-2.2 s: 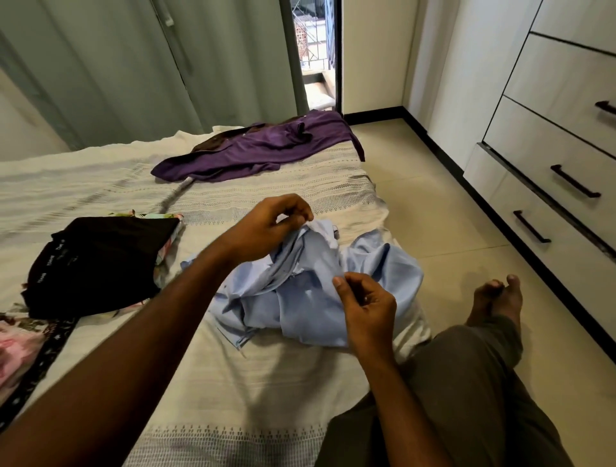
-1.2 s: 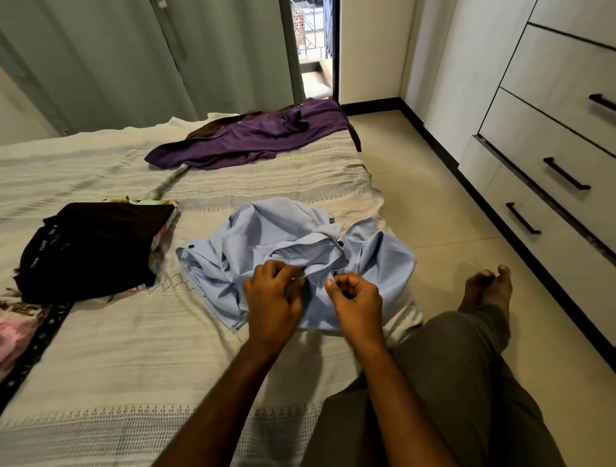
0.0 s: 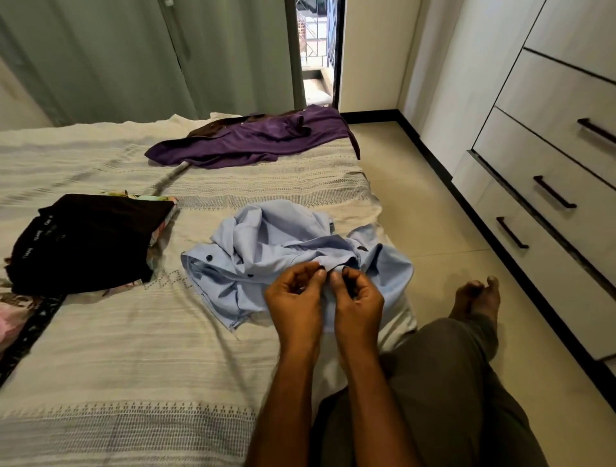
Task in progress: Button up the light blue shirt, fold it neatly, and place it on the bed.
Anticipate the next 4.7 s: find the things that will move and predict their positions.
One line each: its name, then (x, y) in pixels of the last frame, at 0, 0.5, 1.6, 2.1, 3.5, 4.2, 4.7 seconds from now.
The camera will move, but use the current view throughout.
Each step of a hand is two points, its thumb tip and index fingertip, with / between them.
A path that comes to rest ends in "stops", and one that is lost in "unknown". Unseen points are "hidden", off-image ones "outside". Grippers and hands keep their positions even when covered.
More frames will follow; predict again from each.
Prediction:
left hand: (320, 271)/(317, 264) (327, 276)/(327, 275) (314, 281)/(317, 285) (311, 285)/(315, 284) (310, 272)/(313, 292) (311, 269)/(315, 288) (315, 273)/(315, 292)
right hand: (335, 272)/(337, 269) (337, 274)/(340, 271) (326, 282)/(327, 276) (322, 288)/(323, 278) (319, 285)/(323, 277) (319, 282)/(323, 273) (325, 282)/(327, 283)

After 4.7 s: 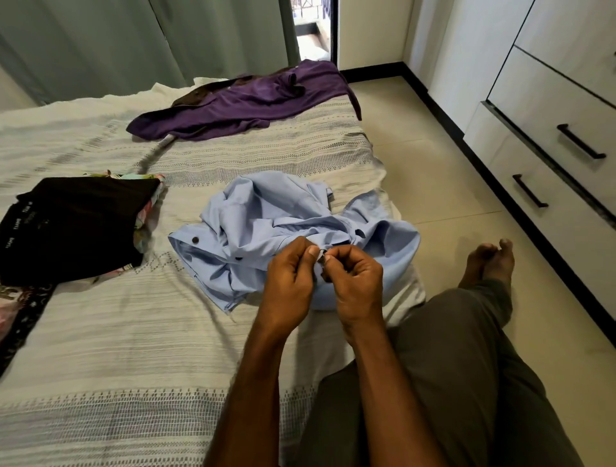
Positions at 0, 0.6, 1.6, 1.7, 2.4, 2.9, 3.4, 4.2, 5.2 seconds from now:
light blue button-up shirt: (295, 237) (295, 236) (299, 244) (299, 243) (284, 248) (300, 230) (308, 233) stops
left hand: (311, 246)/(311, 268) (324, 248)/(322, 261) (239, 251)/(231, 254) (227, 251)/(223, 253) (210, 208)/(218, 213) (292, 246)/(296, 244) (309, 261)/(319, 264) stops
right hand: (323, 256)/(324, 257) (331, 247)/(333, 243) (327, 251)/(332, 256) (324, 253)/(330, 266) (339, 200)/(336, 204) (319, 252)/(321, 260) (320, 260)/(321, 258) stops

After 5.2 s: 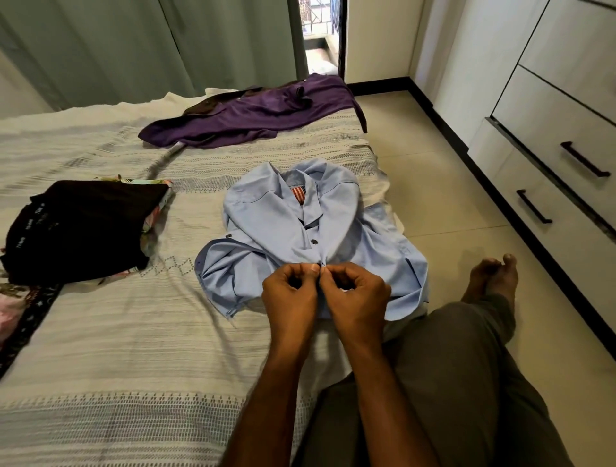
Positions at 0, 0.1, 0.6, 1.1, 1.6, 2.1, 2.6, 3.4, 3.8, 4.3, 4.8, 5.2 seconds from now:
left hand: (312, 265)/(318, 269) (314, 266)/(320, 270) (312, 270)/(322, 276) (311, 271)/(320, 273) (307, 271)/(316, 274) (306, 270)/(315, 271) (311, 267)/(324, 272) (303, 270)/(304, 268) (279, 268)/(269, 271) (262, 276)/(261, 275) (255, 295)/(261, 296) (243, 337)/(252, 340)
right hand: (324, 268)/(323, 269) (325, 268)/(323, 268) (326, 268)/(322, 270) (320, 270)/(319, 268) (315, 275)/(318, 268) (313, 275)/(318, 267) (325, 270)/(324, 262) (348, 257)/(352, 256) (350, 282)/(348, 278) (364, 274)/(367, 278) (362, 284)/(366, 290) (341, 324)/(350, 331)

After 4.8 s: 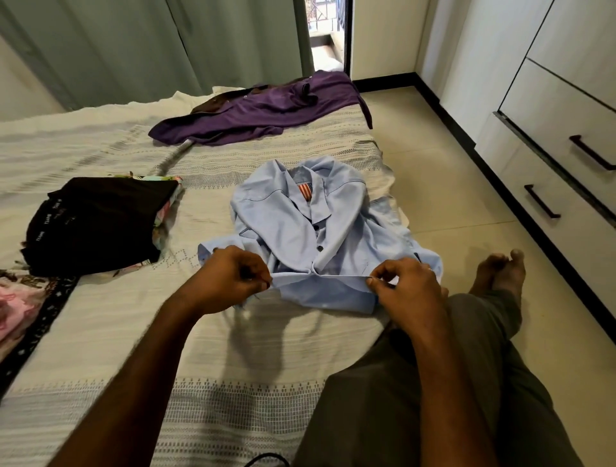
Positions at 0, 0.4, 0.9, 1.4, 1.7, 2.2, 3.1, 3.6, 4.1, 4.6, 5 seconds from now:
left hand: (263, 285)/(269, 285) (252, 325)/(260, 327) (297, 259)/(300, 261) (307, 273)/(312, 270) (312, 270)/(316, 266) (306, 262)/(313, 264) (309, 262)/(316, 264) (311, 264)/(318, 265) (310, 277)/(319, 273) (309, 267)/(317, 272) (310, 266)/(324, 275)
right hand: (366, 275)/(370, 281) (346, 313)/(355, 319) (324, 264)/(324, 275) (312, 273)/(317, 275) (305, 283)/(312, 280) (322, 283)/(323, 278) (320, 265)/(316, 262) (321, 267)/(319, 260) (318, 274)/(316, 265) (315, 274)/(317, 264) (326, 269)/(323, 264)

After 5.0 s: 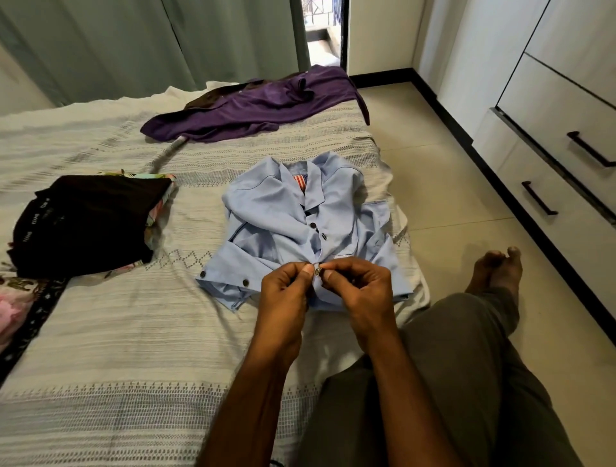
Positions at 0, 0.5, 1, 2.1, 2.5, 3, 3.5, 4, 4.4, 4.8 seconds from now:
light blue button-up shirt: (307, 233) (307, 232) (307, 235) (307, 238) (306, 237) (296, 158) (311, 207) stops
left hand: (307, 266)/(322, 276) (315, 272)/(322, 279) (283, 280)/(283, 282) (248, 294)/(259, 292) (240, 277)/(247, 277) (218, 50)/(227, 68) (311, 258)/(322, 265) (318, 258)/(319, 267) stops
right hand: (323, 270)/(320, 265) (327, 270)/(327, 253) (327, 289)/(329, 275) (363, 276)/(372, 278) (354, 267)/(354, 269) (361, 28)/(361, 39) (334, 267)/(336, 273) (332, 264)/(333, 269) (330, 266)/(328, 265) (328, 269)/(328, 267)

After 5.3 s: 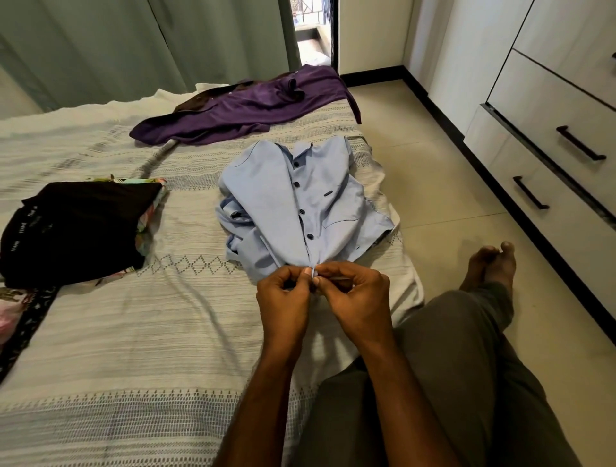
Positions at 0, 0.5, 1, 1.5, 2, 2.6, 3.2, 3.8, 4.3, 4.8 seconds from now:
light blue button-up shirt: (301, 208) (301, 212) (301, 210) (301, 211) (301, 212) (301, 211) (301, 211) (303, 215) (304, 225) (296, 221)
left hand: (306, 268)/(315, 273) (310, 277)/(315, 275) (308, 255)/(320, 268) (308, 260)/(320, 272) (315, 267)/(326, 280) (306, 261)/(312, 275) (310, 253)/(320, 265) (316, 281)/(310, 271) (286, 280)/(276, 278) (239, 206)/(238, 213)
right hand: (314, 278)/(317, 266) (315, 275)/(318, 262) (319, 268)/(320, 257) (321, 268)/(321, 257) (325, 274)/(327, 274) (316, 271)/(317, 268) (318, 271)/(328, 260) (344, 261)/(348, 256) (359, 273)/(370, 283) (348, 263)/(344, 261)

